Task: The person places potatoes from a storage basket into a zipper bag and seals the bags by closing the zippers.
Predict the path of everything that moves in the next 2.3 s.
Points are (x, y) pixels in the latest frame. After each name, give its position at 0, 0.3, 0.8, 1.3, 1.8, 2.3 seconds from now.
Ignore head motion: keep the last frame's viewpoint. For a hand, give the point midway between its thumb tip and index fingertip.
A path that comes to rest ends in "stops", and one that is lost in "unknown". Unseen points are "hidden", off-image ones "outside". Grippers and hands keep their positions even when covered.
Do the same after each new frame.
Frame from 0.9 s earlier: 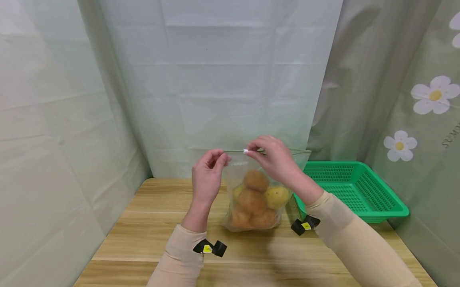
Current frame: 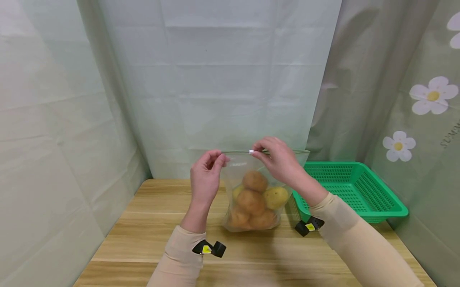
clear zipper bag of potatoes: (256, 191) (255, 191) (251, 191) (248, 190) (246, 190) (245, 190)
left hand: (217, 156) (215, 156) (212, 155) (209, 154) (207, 154) (205, 154)
right hand: (244, 155) (245, 155) (247, 154) (250, 154) (254, 153) (260, 153)

